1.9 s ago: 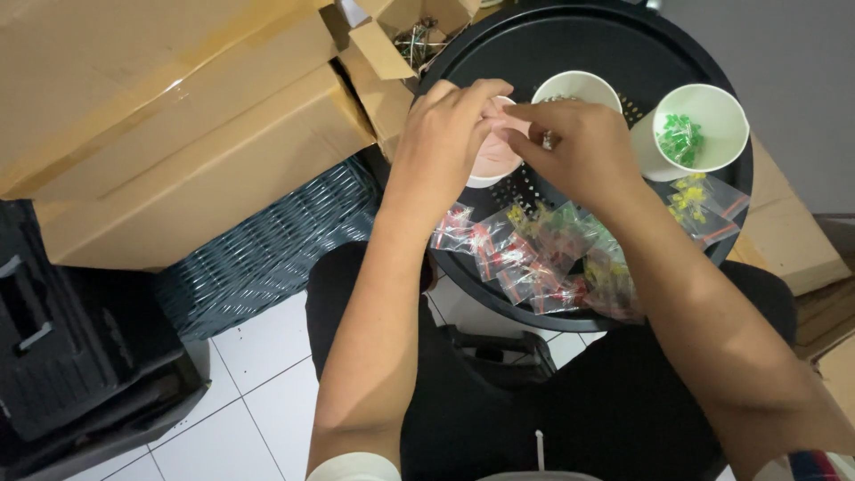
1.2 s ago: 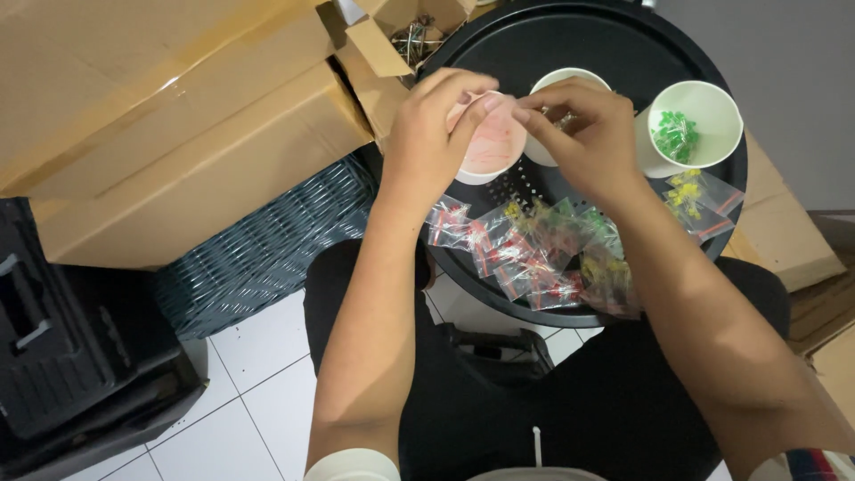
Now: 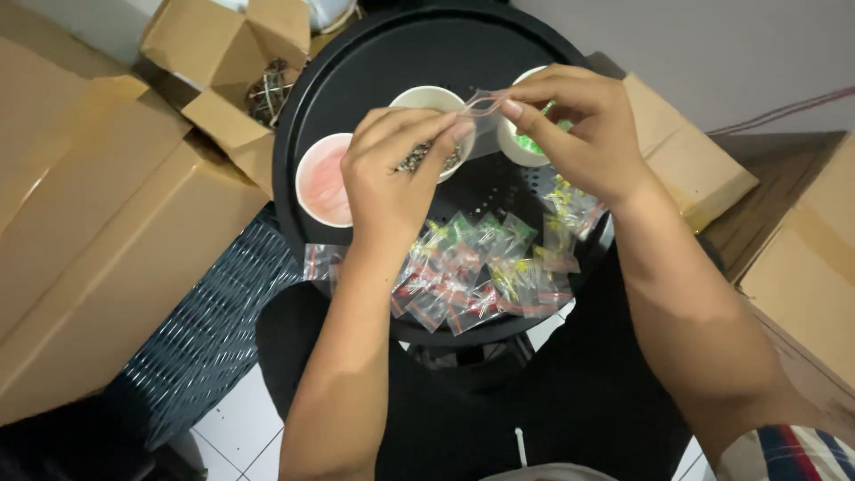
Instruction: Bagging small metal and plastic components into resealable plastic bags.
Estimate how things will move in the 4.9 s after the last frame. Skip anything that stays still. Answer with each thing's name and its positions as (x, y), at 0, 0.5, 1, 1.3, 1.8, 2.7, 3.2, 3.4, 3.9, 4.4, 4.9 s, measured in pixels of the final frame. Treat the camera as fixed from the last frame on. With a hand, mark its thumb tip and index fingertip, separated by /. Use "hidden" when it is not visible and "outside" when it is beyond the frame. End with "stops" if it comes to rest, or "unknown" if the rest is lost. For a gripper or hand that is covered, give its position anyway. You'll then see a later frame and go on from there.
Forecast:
small clear zip bag with red seal: (482, 115) (456, 133) (454, 116) (447, 120) (447, 114) (448, 114) (448, 106) (445, 106) (440, 105) (435, 94) (427, 105)
left hand: (463, 125)/(462, 115) (460, 136)/(435, 112) (454, 118)/(449, 94) (441, 111)/(445, 104) (440, 112)/(442, 102) (448, 120)/(441, 104) (446, 111)/(440, 103) (452, 112)/(443, 94) (436, 111)/(441, 103) (430, 105)/(431, 84) (423, 111)/(430, 73)
right hand: (504, 107)/(496, 100) (460, 127)/(454, 110) (464, 115)/(466, 98) (457, 111)/(461, 106) (453, 116)/(454, 104) (459, 116)/(460, 101) (462, 103)/(456, 96) (459, 105)/(456, 97) (536, 38)/(539, 43) (553, 147)/(540, 120) (547, 133)/(531, 138)

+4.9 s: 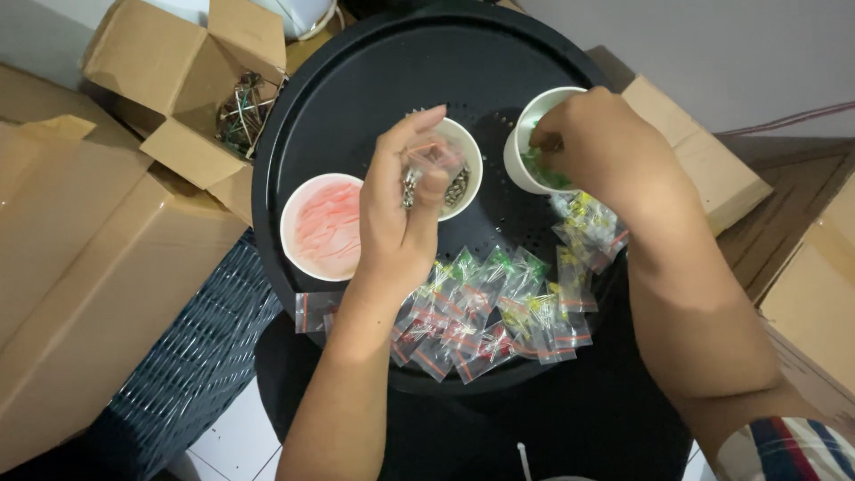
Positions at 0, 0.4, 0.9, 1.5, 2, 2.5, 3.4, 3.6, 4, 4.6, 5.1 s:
small clear zip bag with red seal: (436, 159) (455, 160) (478, 181) (492, 179) (482, 166) (485, 166) (491, 171) (496, 172) (486, 162) (472, 159) (466, 159)
small green plastic component: hidden hidden hidden (515, 167) (490, 159) (489, 164) hidden hidden hidden hidden hidden
left hand: (434, 174)/(437, 115) (473, 177)/(460, 140) (510, 193)/(493, 153) (516, 195)/(499, 156) (499, 179)/(486, 137) (503, 186)/(488, 140) (522, 208)/(487, 129) (523, 204)/(487, 128) (499, 183)/(473, 135) (482, 168)/(471, 139) (473, 167)/(469, 126)
right hand: (562, 157)/(544, 162) (538, 145)/(528, 129) (558, 148)/(576, 106) (530, 177)/(543, 137) (605, 89)/(658, 57) (507, 161)/(522, 132) (522, 138)/(514, 137) (521, 142)/(515, 145) (512, 143)/(506, 136) (560, 170)/(546, 144) (555, 163)/(540, 167)

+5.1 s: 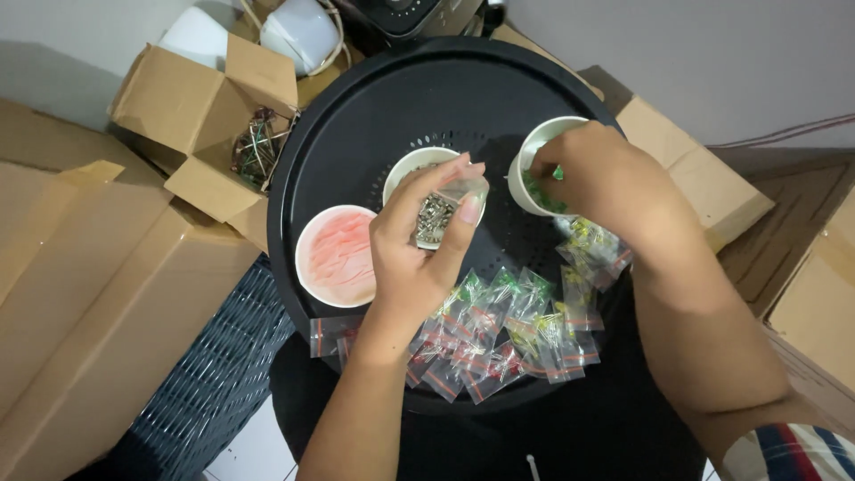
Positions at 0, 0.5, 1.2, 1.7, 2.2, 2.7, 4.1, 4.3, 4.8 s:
small clear zip bag with red seal: (465, 191) (472, 192) (489, 198) (493, 199) (479, 193) (442, 207) (489, 199) (489, 197) (485, 193)
small green plastic component: hidden (543, 150) (522, 179) hidden hidden hidden hidden hidden hidden
left hand: (471, 199)/(467, 160) (474, 203)/(467, 165) (499, 210)/(485, 176) (502, 212)/(487, 178) (482, 205)/(478, 166) (404, 201)/(451, 153) (503, 217)/(488, 171) (502, 216)/(487, 170) (495, 211)/(469, 152)
right hand: (554, 183)/(539, 186) (554, 150)/(552, 146) (518, 195)/(528, 171) (520, 198)/(520, 176) (555, 183)/(534, 168) (540, 176)/(534, 175) (499, 200)/(504, 166) (545, 153)/(541, 146) (544, 189)/(533, 180)

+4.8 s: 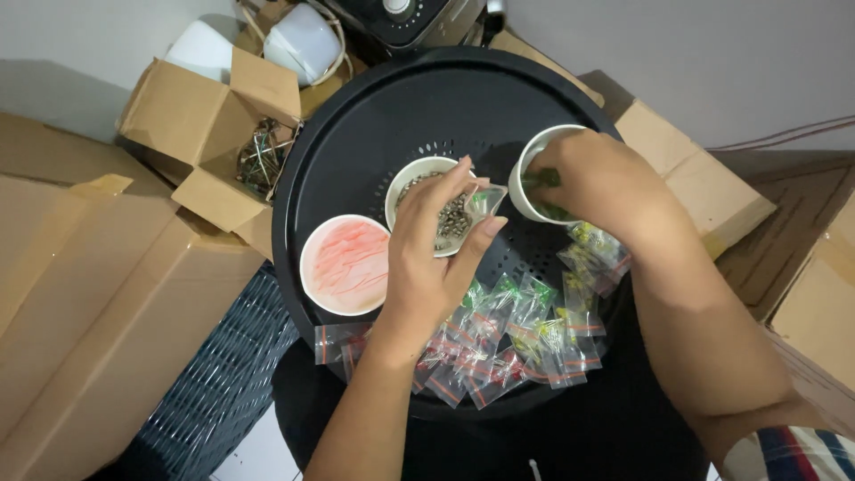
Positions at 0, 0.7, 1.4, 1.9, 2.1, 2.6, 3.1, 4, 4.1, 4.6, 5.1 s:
small clear zip bag with red seal: (485, 202) (493, 210) (491, 208) (464, 206) (461, 205) (472, 199) (486, 206) (482, 199) (480, 198) (476, 206) (491, 211)
small green plastic component: hidden hidden hidden hidden hidden (530, 171) (506, 195) hidden hidden hidden hidden
left hand: (495, 219)/(469, 162) (508, 229)/(492, 187) (508, 229)/(476, 166) (451, 206)/(445, 152) (448, 206)/(444, 155) (471, 207)/(455, 156) (503, 221)/(486, 181) (490, 214)/(479, 176) (484, 212)/(453, 157) (470, 206)/(446, 152) (508, 225)/(469, 165)
right hand: (544, 194)/(533, 186) (571, 186)/(567, 180) (542, 197)/(539, 186) (551, 196)/(532, 184) (544, 188)/(533, 191) (542, 179)/(534, 175) (526, 176)/(541, 163) (539, 180)/(531, 174) (549, 184)/(532, 188) (544, 186)/(530, 185) (557, 157)/(564, 139)

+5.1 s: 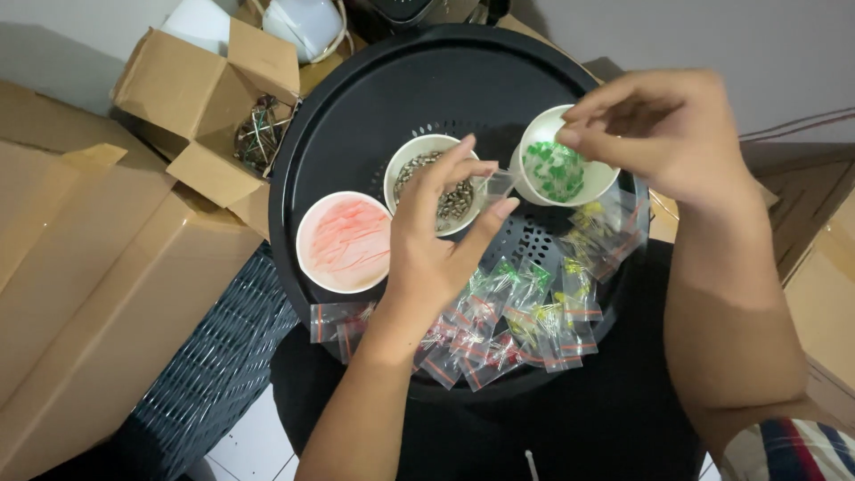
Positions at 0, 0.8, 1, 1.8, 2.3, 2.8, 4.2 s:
left hand: (509, 204)/(471, 140) (504, 204)/(463, 142) (504, 206)/(464, 143) (496, 208)/(451, 144) stops
right hand: (560, 137)/(568, 119) (542, 136)/(547, 130) (540, 163)/(532, 153) (558, 150)/(550, 149) (522, 179)/(503, 160) (537, 156)/(545, 166) (555, 174)/(555, 177)

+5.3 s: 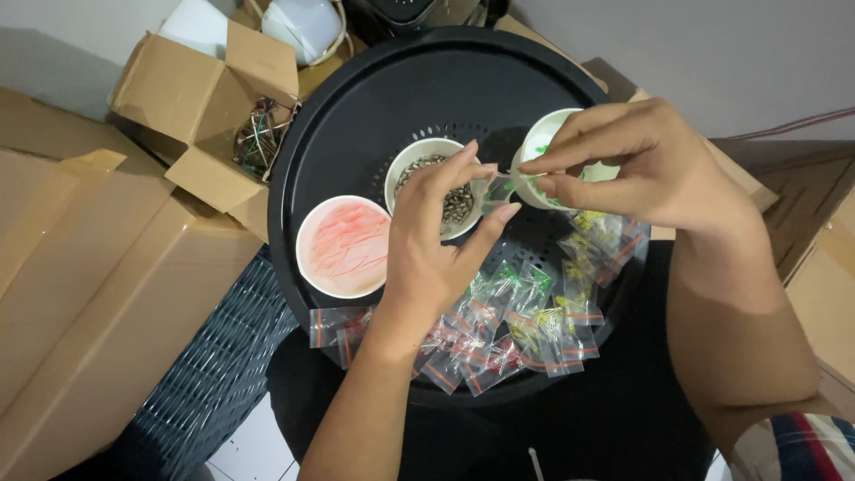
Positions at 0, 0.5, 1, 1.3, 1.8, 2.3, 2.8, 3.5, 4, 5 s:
small clear zip bag with red seal: (494, 191) (498, 192) (495, 191) (493, 188) (499, 194) (499, 192) (501, 185) (503, 191) (515, 212) hidden
left hand: (511, 208)/(475, 146) (512, 209)/(476, 146) (511, 209)/(474, 147) (508, 205)/(468, 143) (514, 211)/(478, 146) (513, 210)/(477, 144) (510, 208)/(470, 147) (505, 207)/(490, 184) (500, 219)/(513, 198) (562, 301)/(585, 281)
right hand: (543, 187)/(523, 169) (545, 187)/(530, 115) (557, 194)/(541, 132) (570, 165)/(579, 98) (542, 194)/(532, 138) (547, 209)/(537, 132) (527, 198)/(517, 167) (526, 210)/(519, 175) (528, 148)/(525, 144) (517, 157)/(513, 153)

